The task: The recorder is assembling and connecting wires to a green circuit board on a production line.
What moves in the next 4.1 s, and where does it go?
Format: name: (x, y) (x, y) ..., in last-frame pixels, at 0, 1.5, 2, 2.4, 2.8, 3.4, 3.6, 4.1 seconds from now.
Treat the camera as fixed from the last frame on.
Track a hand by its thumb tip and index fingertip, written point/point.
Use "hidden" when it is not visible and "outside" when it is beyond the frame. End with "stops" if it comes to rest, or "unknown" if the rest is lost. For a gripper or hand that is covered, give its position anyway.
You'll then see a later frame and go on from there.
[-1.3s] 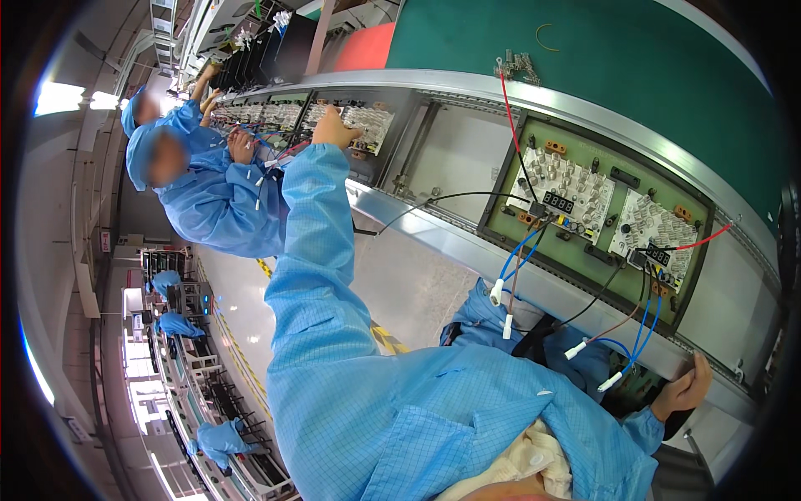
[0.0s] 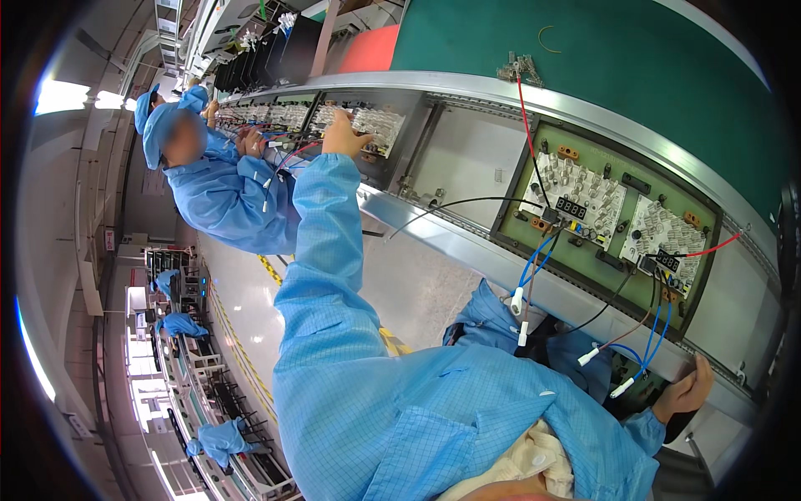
green fixture cover plate with orange clamps: hidden (640, 369) (634, 368) (646, 362) (639, 359) (578, 450) (528, 429) outside
left hand: (371, 139)/(348, 118) (416, 232)/(427, 237) (408, 263)/(417, 261) (407, 250)/(412, 233) (379, 271)/(385, 254) (495, 399)/(517, 387) (423, 364)/(440, 361) outside
right hand: (699, 372)/(702, 356) (617, 386)/(623, 378) (589, 384)/(592, 376) (613, 381)/(617, 378) (638, 388)/(635, 385) outside (600, 495)/outside unknown

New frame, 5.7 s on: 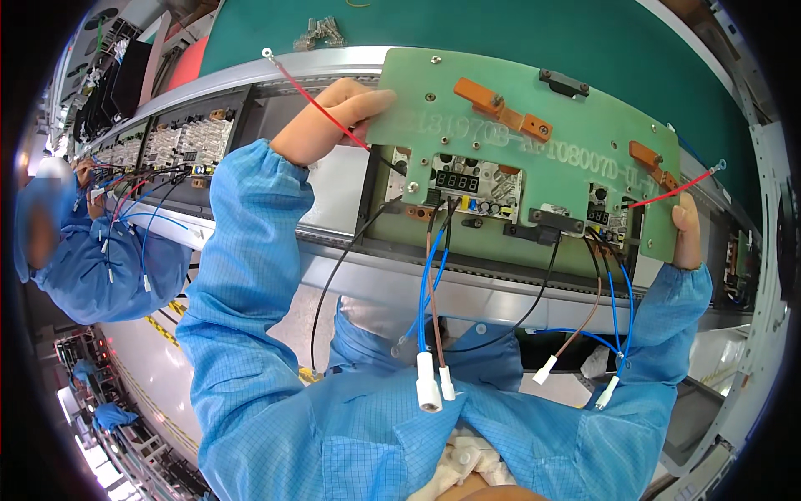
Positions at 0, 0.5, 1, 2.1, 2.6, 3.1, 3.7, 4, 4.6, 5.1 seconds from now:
green fixture cover plate with orange clamps: (532, 140) (521, 150) (513, 153) (509, 148) (506, 150) (502, 150) (506, 148) (497, 152) (503, 161) (507, 158)
left hand: (390, 92)/(358, 136) (384, 109)/(344, 145) (362, 107)/(320, 145) (369, 107)/(339, 145) (358, 108)/(335, 145) (355, 105)/(338, 142) (392, 63)/(403, 37) (416, 69)/(411, 65) (415, 76)/(411, 76) (419, 74)/(416, 72)
right hand: (677, 204)/(651, 188) (669, 209)/(640, 200) (646, 208)/(637, 205) (645, 206)/(629, 215) (639, 200)/(629, 206) (629, 137)/(613, 110) (629, 142)/(610, 113) (631, 140)/(611, 112) (630, 152)/(615, 125) (628, 148)/(613, 123)

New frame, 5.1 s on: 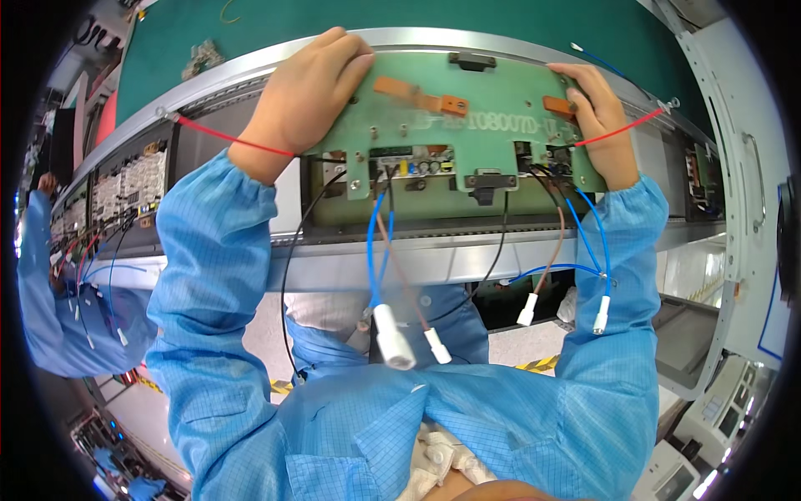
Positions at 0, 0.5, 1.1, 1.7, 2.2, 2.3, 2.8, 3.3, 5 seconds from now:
green fixture cover plate with orange clamps: (466, 123) (454, 121) (442, 115) (453, 124) (451, 125) (451, 125) (451, 124) (485, 137) (442, 122)
left hand: (367, 59)/(362, 59) (363, 62)/(373, 50) (361, 65)/(374, 49) (382, 58)/(390, 37) (403, 42)/(411, 13) (406, 44)/(413, 14) (435, 76)/(477, 29) (498, 110)/(538, 49) (472, 39)/(501, 27)
right hand: (577, 92)/(558, 72) (572, 91)/(549, 67) (564, 87)/(539, 66) (553, 75)/(526, 62) (523, 58)/(500, 44) (516, 54)/(492, 40) (442, 78)/(419, 61) (424, 73)/(430, 69) (486, 38)/(468, 32)

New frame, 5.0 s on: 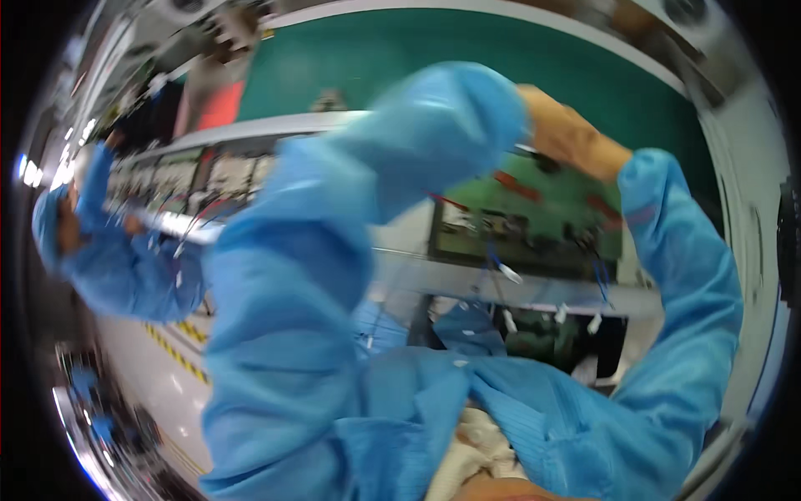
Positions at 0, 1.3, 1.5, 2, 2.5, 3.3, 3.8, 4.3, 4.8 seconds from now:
green fixture cover plate with orange clamps: (532, 200) (547, 182) stops
bunch of red, blue, brown and black wires: (596, 266) (556, 167) (563, 162) (575, 180) (579, 179) (599, 186) (599, 187) (597, 188) (599, 194)
left hand: (558, 151)/(576, 143) (520, 171)/(520, 169) (531, 162)/(532, 159) (561, 194)/(547, 167) (591, 192)/(571, 181) (585, 193)/(592, 193) (591, 199)/(583, 191) (590, 200)/(585, 187) (616, 198)/(605, 192)
right hand: (565, 147)/(554, 139) (548, 163)/(551, 162) (555, 162)/(560, 161) (565, 177)/(568, 175) (580, 217)/(589, 201) (600, 186)/(603, 186) (602, 199)/(611, 197) (583, 195)/(584, 191) (586, 201)/(586, 203)

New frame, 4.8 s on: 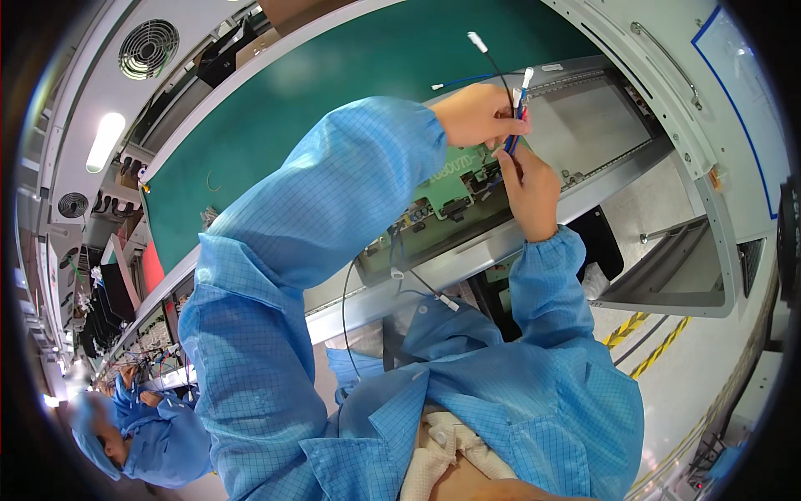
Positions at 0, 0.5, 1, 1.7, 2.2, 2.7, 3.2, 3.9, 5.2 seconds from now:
bunch of red, blue, brown and black wires: (513, 135) (498, 130) (506, 132) (518, 128) (529, 124) (524, 97) (536, 103) (535, 112) (521, 114)
left hand: (528, 132)/(516, 131) (505, 129)/(490, 119) (504, 130)/(478, 116) (524, 124)/(524, 116) (498, 125)/(487, 89) (245, 391)/(252, 361) (278, 376)/(290, 359) (323, 386)/(330, 375) (348, 364)/(357, 353)
right hand: (504, 153)/(506, 153) (504, 154)/(511, 156) (508, 150)/(517, 152) (528, 131)/(531, 130) (530, 173)/(529, 163) (524, 148)/(523, 137) (537, 155)/(535, 151) (535, 166)/(526, 161) (537, 156)/(543, 149)

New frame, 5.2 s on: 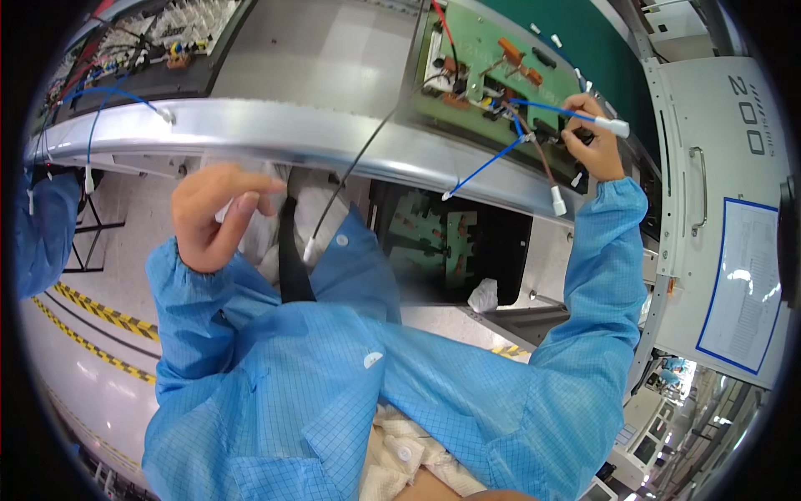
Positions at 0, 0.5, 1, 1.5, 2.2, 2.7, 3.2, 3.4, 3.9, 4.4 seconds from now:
green fixture cover plate with orange clamps: (526, 85) (526, 85) (526, 85) (526, 85) (526, 85) (526, 85) (526, 85) (526, 85) (515, 98) (491, 72)
black-framed carrier tray with two circuit boards: (513, 105) (513, 105) (513, 105) (513, 105) (513, 105) (513, 105) (513, 105) (513, 105) (499, 117) (478, 97)
bunch of red, blue, brown and black wires: (583, 98) (582, 101) (571, 132) (572, 127) (577, 146) (556, 144) (558, 140) (554, 128) (573, 145) (566, 107)
left hand: (249, 196)/(272, 185) (207, 171)/(230, 170) (195, 136)/(218, 142) (195, 132)/(215, 140) (196, 124)/(217, 126) (192, 111)/(214, 110) (188, 111)/(210, 109) (221, 106)/(238, 102) (407, 98)/(392, 45) (383, 92)/(386, 41)
right hand: (568, 135)/(575, 135) (560, 140)/(576, 139) (545, 148)/(543, 163) (560, 138)/(553, 142) (552, 153)/(550, 153) (552, 150)/(549, 153) (554, 145)/(549, 148) (543, 133)/(545, 133) (543, 145)/(549, 140) (609, 185)/(616, 168)

